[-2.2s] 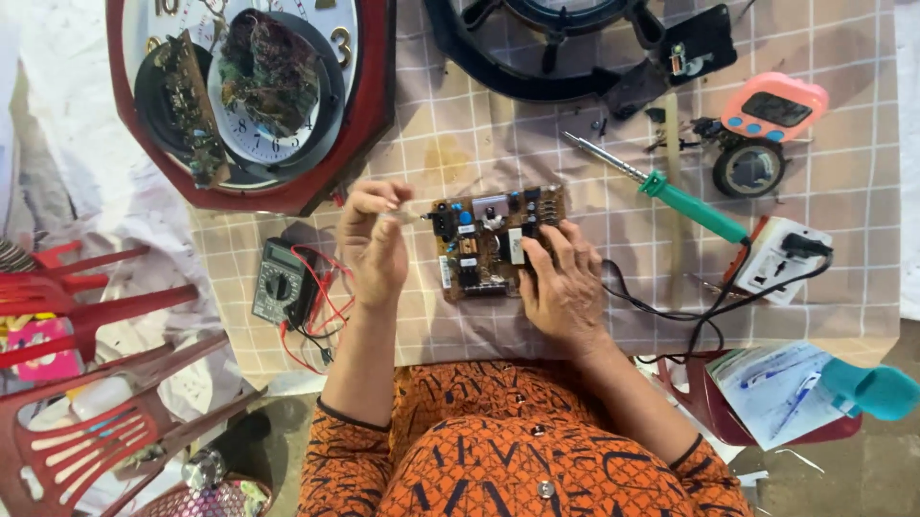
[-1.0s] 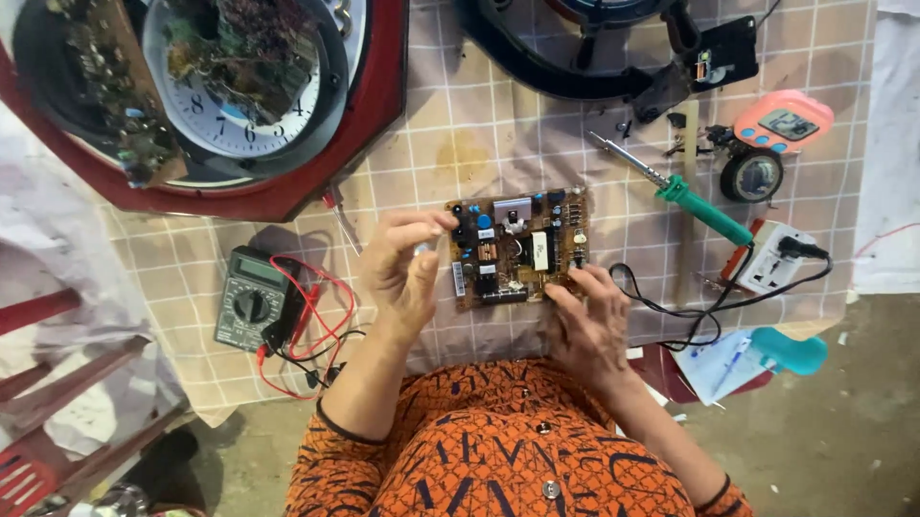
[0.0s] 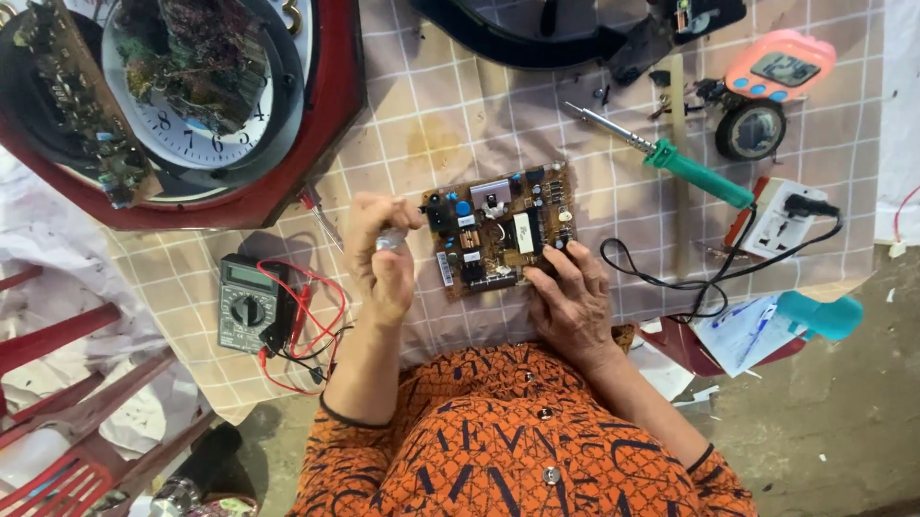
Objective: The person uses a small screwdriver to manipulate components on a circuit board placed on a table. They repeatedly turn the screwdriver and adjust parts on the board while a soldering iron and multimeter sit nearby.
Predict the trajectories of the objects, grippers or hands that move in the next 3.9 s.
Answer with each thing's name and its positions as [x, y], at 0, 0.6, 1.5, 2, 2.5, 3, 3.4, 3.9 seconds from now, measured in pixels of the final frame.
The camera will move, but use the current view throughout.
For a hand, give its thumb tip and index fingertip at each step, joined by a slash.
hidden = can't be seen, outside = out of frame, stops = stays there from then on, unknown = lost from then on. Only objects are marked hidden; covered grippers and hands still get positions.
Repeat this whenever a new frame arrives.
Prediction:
left hand: [381, 255]/[402, 204] [384, 264]/[393, 225] [382, 250]/[412, 256] [407, 251]/[406, 242] [375, 255]/[407, 269] [372, 260]/[400, 240] [394, 266]/[418, 256] [395, 243]/[414, 264]

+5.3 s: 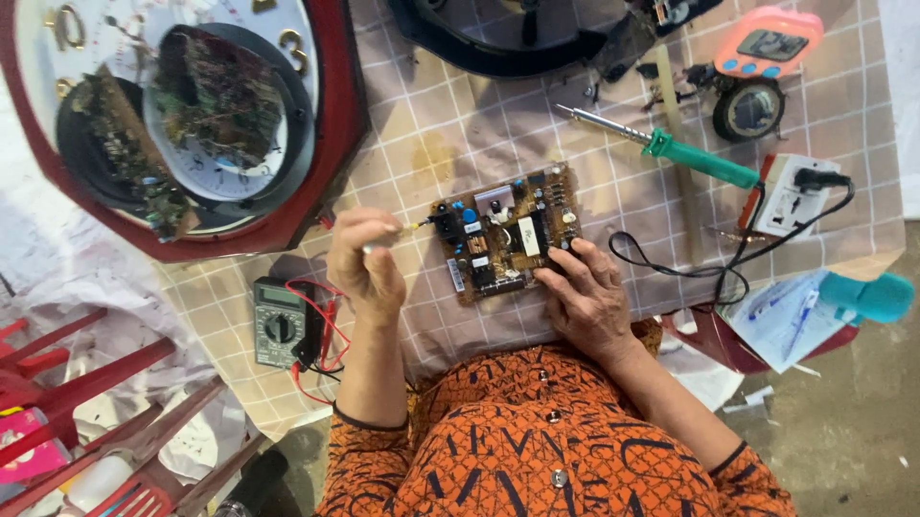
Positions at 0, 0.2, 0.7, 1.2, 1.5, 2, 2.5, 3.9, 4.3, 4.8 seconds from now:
small clear-handled screwdriver: [394, 237] [397, 245] [395, 242] [375, 245] [381, 222] [357, 207] [373, 213] [406, 222] [392, 220] [397, 225]
left hand: [377, 258]/[396, 229] [375, 267]/[396, 221] [373, 264]/[389, 210] [371, 246]/[373, 219] [380, 216]/[390, 206] [356, 206]/[339, 176] [382, 216]/[367, 184] [420, 230]/[415, 205] [401, 233]/[408, 204] [418, 231]/[395, 208]
right hand: [551, 283]/[535, 272] [549, 284]/[536, 273] [548, 290]/[538, 281] [531, 281]/[541, 234] [533, 298]/[543, 251] [542, 269]/[539, 242] [544, 261]/[541, 235] stops

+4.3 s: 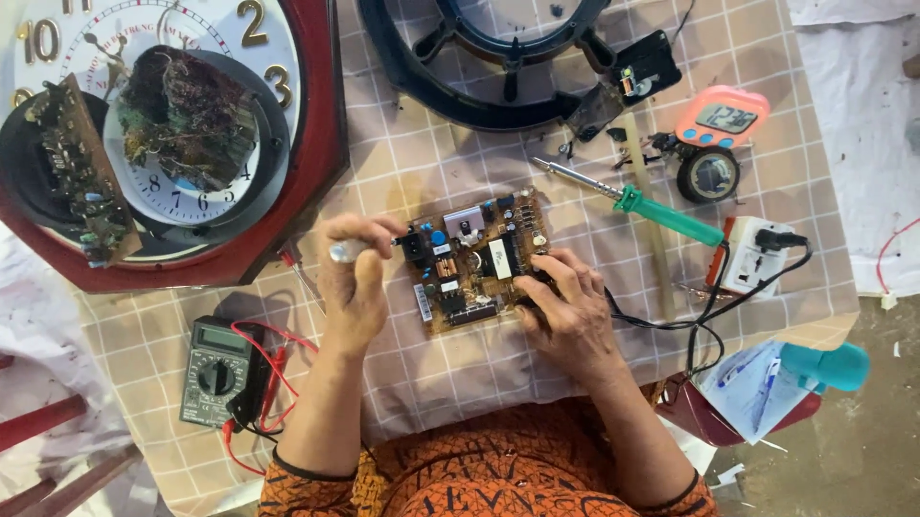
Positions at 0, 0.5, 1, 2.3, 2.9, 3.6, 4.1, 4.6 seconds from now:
left hand: [368, 259]/[379, 234] [388, 257]/[365, 234] [324, 262]/[340, 195] [330, 271]/[326, 191] [364, 237]/[359, 235] [362, 247]/[348, 238] [370, 250]/[371, 227] [354, 246]/[382, 215]
right hand: [518, 306]/[517, 281] [519, 307]/[517, 280] [518, 305]/[517, 281] [518, 306]/[515, 284] [597, 438]/[582, 420] [594, 419]/[590, 407] [563, 338]/[555, 335] [559, 337]/[553, 335]

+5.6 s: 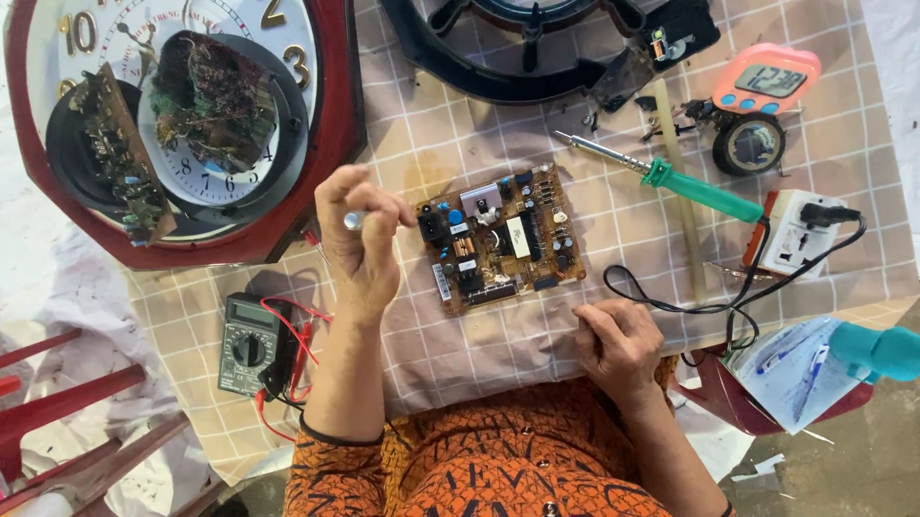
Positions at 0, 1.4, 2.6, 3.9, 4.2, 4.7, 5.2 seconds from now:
small clear-handled screwdriver: [372, 221] [378, 218] [391, 222] [384, 225] [367, 223] [374, 234] [385, 227]
left hand: [378, 206]/[363, 169] [355, 230]/[382, 180] [411, 229]/[402, 205] [395, 234]/[390, 215] [381, 230]/[368, 204] [402, 237]/[383, 228] [403, 234]/[390, 215]

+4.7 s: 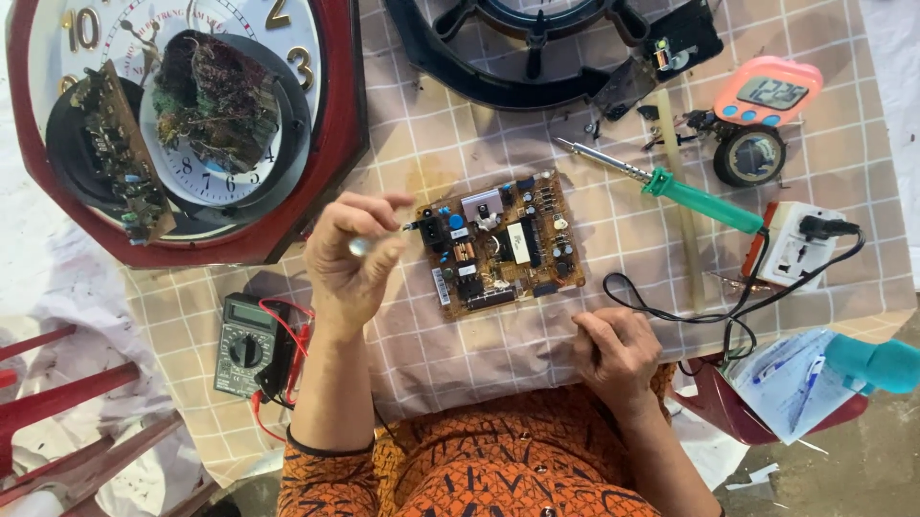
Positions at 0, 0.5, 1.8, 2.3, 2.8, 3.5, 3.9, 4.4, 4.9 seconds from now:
small clear-handled screwdriver: [377, 240] [388, 233] [403, 230] [396, 224] [400, 226] [385, 220] [365, 213] [384, 218] [393, 225]
left hand: [404, 243]/[385, 233] [406, 241]/[393, 221] [418, 234]/[413, 223] [408, 230]/[406, 222] [411, 234]/[414, 222] [404, 236]/[394, 204] [352, 206]/[343, 158] [394, 219]/[375, 162] [396, 228]/[384, 203]

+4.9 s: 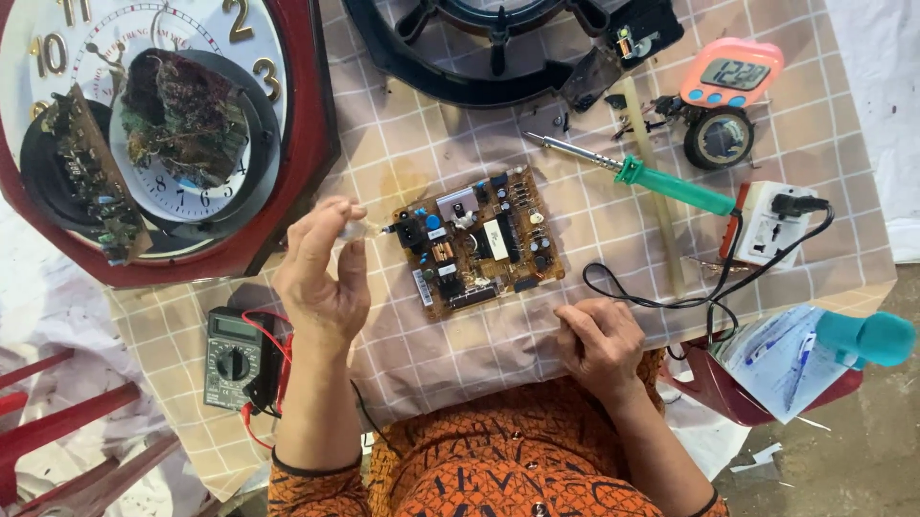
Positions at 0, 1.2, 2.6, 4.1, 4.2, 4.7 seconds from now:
small clear-handled screwdriver: [361, 230] [354, 229] [366, 234] [361, 230] [353, 226] [343, 226]
left hand: [363, 232]/[350, 209] [341, 230]/[340, 214] [366, 233]/[355, 218] [362, 236]/[349, 204] [344, 237]/[337, 200] [340, 230]/[320, 201]
right hand: [563, 314]/[558, 312] [564, 315]/[559, 315] [565, 317]/[560, 316] [542, 312]/[541, 273] stops

